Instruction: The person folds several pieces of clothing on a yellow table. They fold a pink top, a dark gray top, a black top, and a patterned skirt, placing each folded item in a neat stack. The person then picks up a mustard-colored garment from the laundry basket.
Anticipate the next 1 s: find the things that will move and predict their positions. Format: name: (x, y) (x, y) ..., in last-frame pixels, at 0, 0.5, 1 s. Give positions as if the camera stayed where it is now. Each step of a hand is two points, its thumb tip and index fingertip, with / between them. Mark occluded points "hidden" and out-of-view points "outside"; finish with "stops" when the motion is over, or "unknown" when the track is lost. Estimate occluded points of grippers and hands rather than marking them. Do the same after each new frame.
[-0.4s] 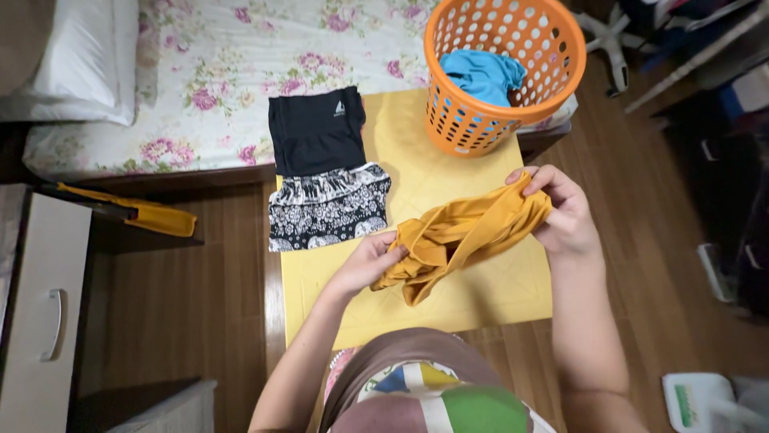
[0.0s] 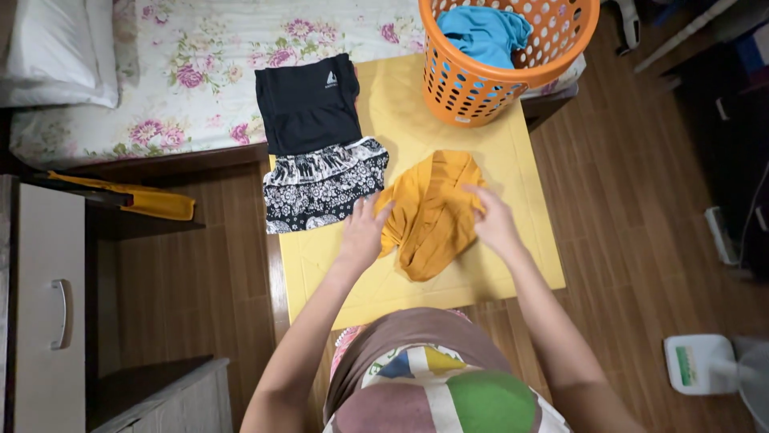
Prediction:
left hand: (377, 229)/(392, 198) (401, 211)/(403, 206) (355, 207)/(353, 206)
right hand: (477, 211)/(466, 186) (455, 234)/(434, 219) (526, 207)/(523, 193)

